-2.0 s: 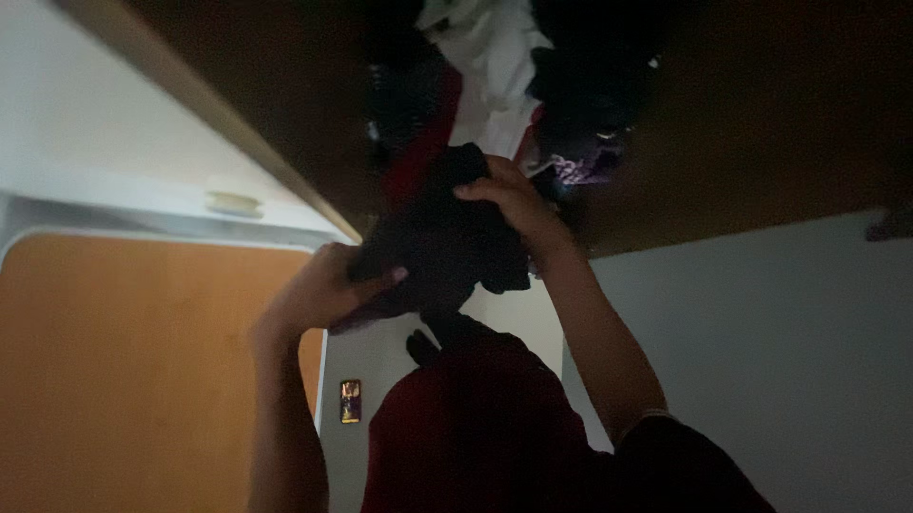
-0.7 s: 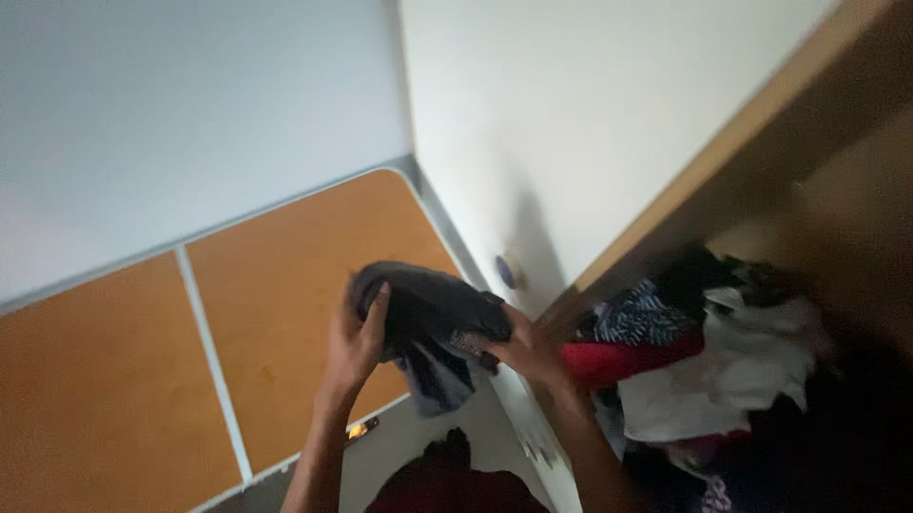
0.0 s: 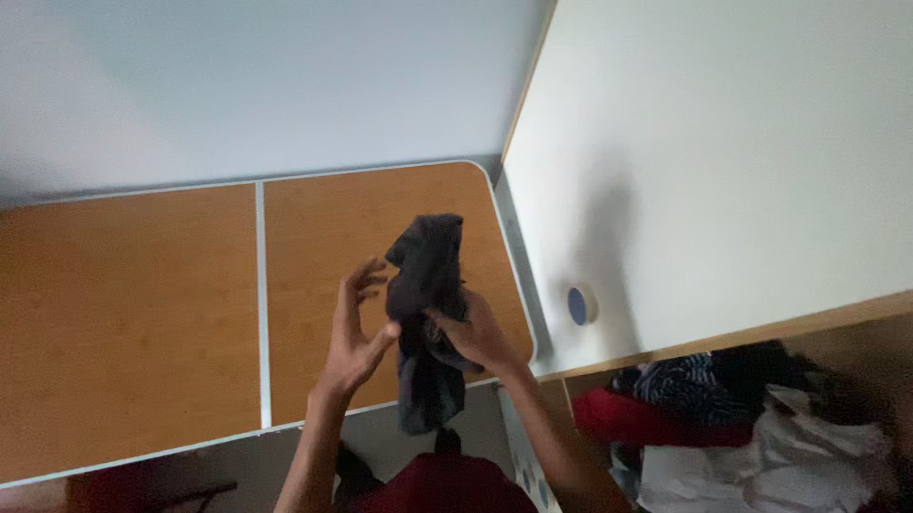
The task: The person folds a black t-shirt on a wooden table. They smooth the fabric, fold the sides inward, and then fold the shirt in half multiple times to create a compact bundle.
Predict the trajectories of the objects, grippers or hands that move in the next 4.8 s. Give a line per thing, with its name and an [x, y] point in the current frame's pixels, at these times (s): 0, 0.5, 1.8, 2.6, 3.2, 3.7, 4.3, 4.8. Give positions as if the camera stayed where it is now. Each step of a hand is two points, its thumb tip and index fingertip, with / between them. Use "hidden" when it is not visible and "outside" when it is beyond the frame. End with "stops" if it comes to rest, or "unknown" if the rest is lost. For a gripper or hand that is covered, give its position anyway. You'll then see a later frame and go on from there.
black t-shirt with skull print: [428, 306] [369, 258] [288, 283] [311, 294] [299, 300] [302, 294] [308, 290] [298, 295]
left hand: [407, 328]/[375, 264] [339, 340]/[346, 331] [241, 312]/[228, 279] [260, 340]/[246, 341] [249, 354]/[233, 334] [199, 340]/[197, 321] [194, 310]/[198, 292] [232, 327]/[232, 304]
right hand: [426, 310]/[428, 303] [365, 248]/[371, 221] [368, 276]/[369, 251] [441, 247]/[446, 241] [381, 323]/[393, 291] [424, 296]/[438, 269] [433, 268]/[434, 260] [373, 290]/[391, 274]

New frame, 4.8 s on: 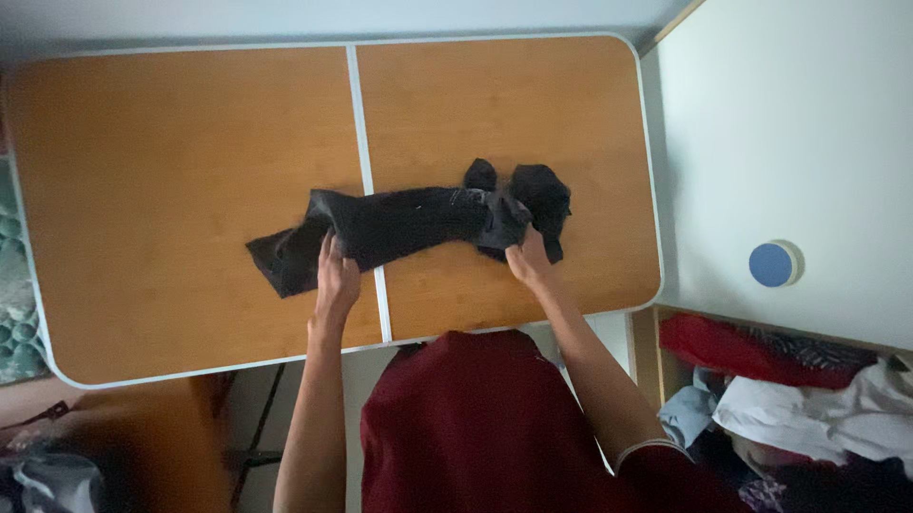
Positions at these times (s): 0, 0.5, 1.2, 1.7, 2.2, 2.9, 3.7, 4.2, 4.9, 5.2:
black t-shirt with skull print: [417, 221] [419, 234] [443, 238] [454, 234] [457, 232] [411, 144] [402, 111] [410, 115] [423, 128] [426, 127]
left hand: [348, 253]/[347, 228] [345, 269]/[349, 241] [315, 252]/[334, 256] [307, 264]/[320, 251] [317, 237]/[336, 230] [221, 116]/[235, 96] [267, 204]/[277, 192] [299, 217]/[290, 196] [309, 250]/[304, 246] [314, 268]/[311, 266]
right hand: [502, 221]/[513, 200] [520, 232]/[526, 219] [563, 228]/[561, 226] [655, 167]/[655, 167] [531, 180]/[563, 125] [601, 47]/[584, 18] [553, 172]/[557, 168] [546, 190]/[542, 166] [558, 240]/[566, 235] [557, 255]/[558, 231]

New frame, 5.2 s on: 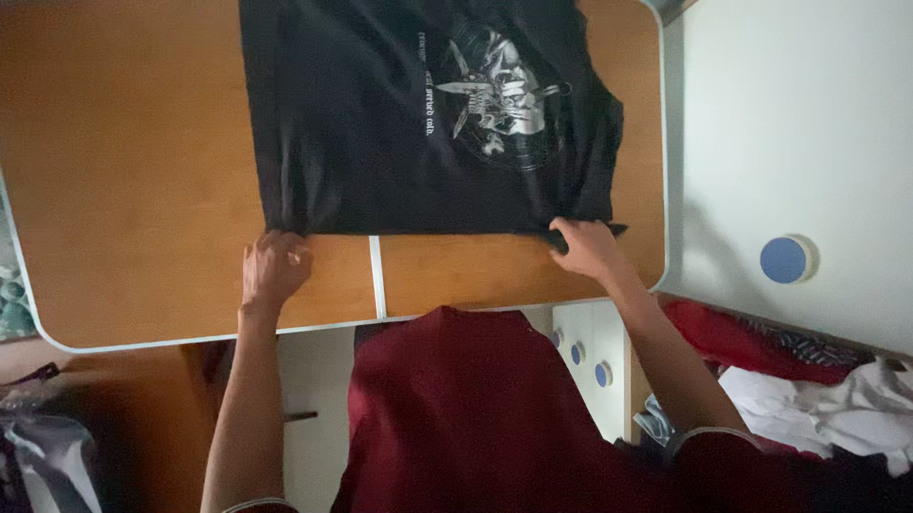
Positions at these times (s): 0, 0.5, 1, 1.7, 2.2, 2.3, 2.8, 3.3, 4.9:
black t-shirt with skull print: [428, 107] [429, 120] [425, 139] [424, 151] [430, 155] [430, 157] [432, 166] [420, 161] [411, 125]
left hand: [301, 245]/[298, 242] [285, 232]/[278, 237] [269, 275]/[269, 278] [256, 286]/[272, 292] [281, 291]/[281, 298] [267, 292]/[273, 299] [275, 298]/[250, 292] [377, 261]/[334, 231] [298, 245]/[282, 251]
right hand: [552, 250]/[555, 226] [553, 252]/[545, 228] [555, 285]/[553, 270] [508, 266]/[510, 263] [513, 271]/[515, 265] [514, 278]/[517, 273] [499, 280]/[503, 277] [444, 253]/[438, 221] unknown

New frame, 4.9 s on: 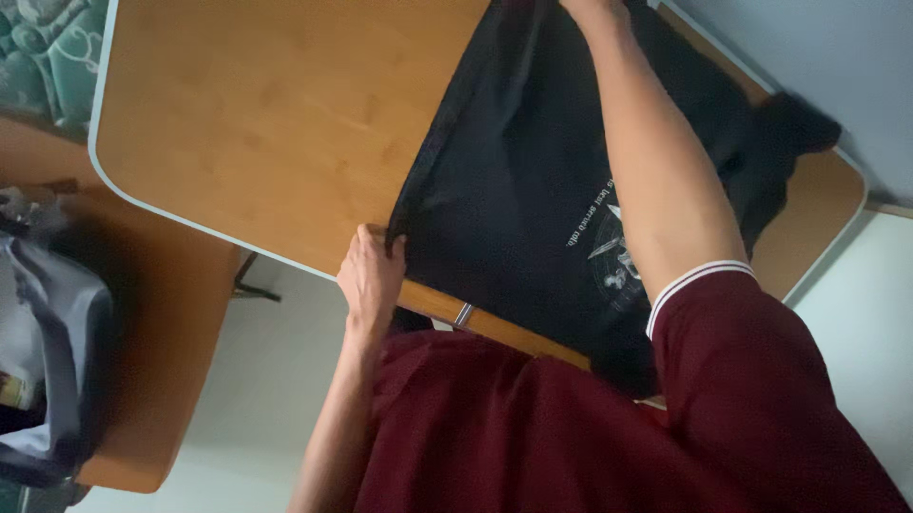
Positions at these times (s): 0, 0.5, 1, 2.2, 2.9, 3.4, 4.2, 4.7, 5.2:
black t-shirt with skull print: [592, 192] [578, 175] [590, 171] [591, 225] [585, 218] [595, 206] [599, 205] [588, 202] [613, 226]
left hand: [399, 238]/[378, 232] [388, 235]/[375, 240] [400, 233]/[392, 220] [539, 301]/[542, 262] [526, 299]/[536, 258] [520, 307]/[533, 271] [517, 306]/[527, 270] [514, 309]/[525, 271] [591, 352]/[583, 335]

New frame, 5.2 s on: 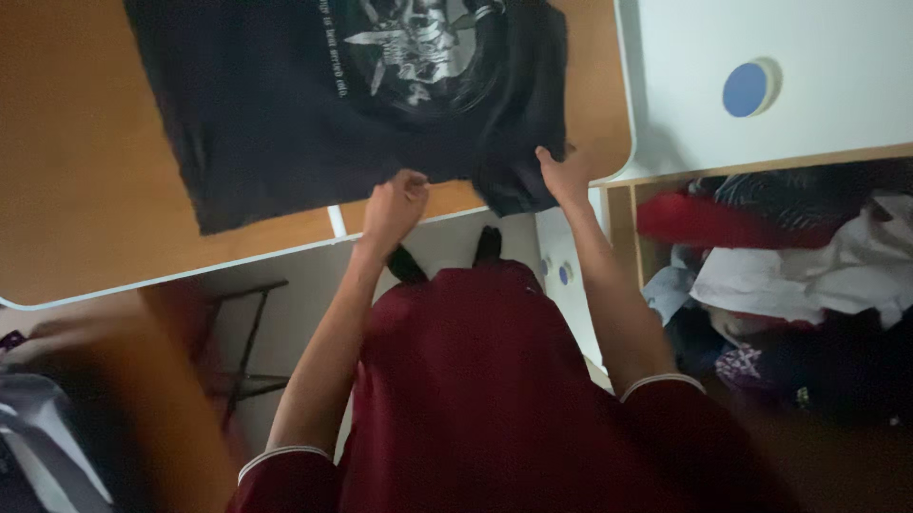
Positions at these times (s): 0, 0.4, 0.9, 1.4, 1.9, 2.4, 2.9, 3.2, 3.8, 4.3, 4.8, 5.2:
black t-shirt with skull print: [354, 68] [347, 66] [339, 76] [329, 80] [324, 73] [327, 69] [324, 64] [326, 66] [327, 40] [312, 78] [314, 40] [310, 20]
left hand: [423, 186]/[418, 180] [475, 180]/[466, 195] [463, 182]/[443, 183] [438, 164]/[426, 152] [440, 171]/[425, 152] [440, 168]/[426, 146] [438, 170]/[423, 147] [444, 157]/[427, 140] [462, 13]/[451, 5] outside outside [473, 35]/[474, 14]
right hand: [538, 151]/[554, 146] [541, 159]/[553, 176] [537, 169]/[548, 181] [530, 132]/[543, 137] [528, 137]/[539, 148] [530, 134]/[539, 143] [533, 138]/[541, 145] [534, 121]/[550, 138] [535, 32]/[537, 48] [524, 58]/[525, 64] [536, 55]/[545, 50] [498, 71]/[503, 45]

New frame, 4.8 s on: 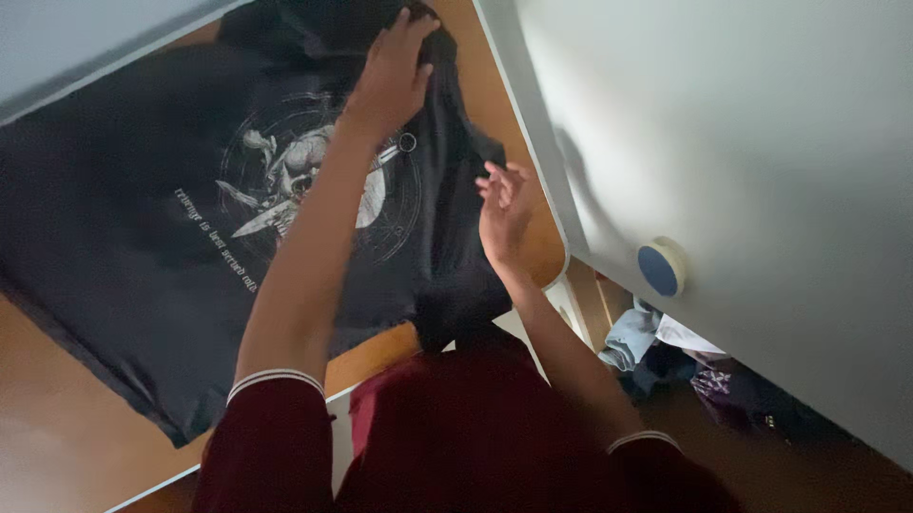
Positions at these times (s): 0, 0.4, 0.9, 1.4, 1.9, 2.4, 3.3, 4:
black t-shirt with skull print: [242, 214] [233, 196] [239, 185] [263, 182] [259, 197] [278, 205] [287, 202] [283, 217]
left hand: [423, 67]/[428, 30] [419, 172]/[416, 151] [426, 199]/[419, 168] [408, 273]/[390, 272] [409, 290]/[392, 280] [421, 298]/[400, 280] [424, 296]/[425, 269] [368, 291]/[351, 268]
right hand: [492, 177]/[501, 165] [452, 200]/[454, 176] [485, 197]/[507, 162] [494, 229]/[517, 190] [500, 243]/[499, 216] [485, 263]/[480, 231] [497, 258]/[510, 211] [418, 290]/[398, 268]

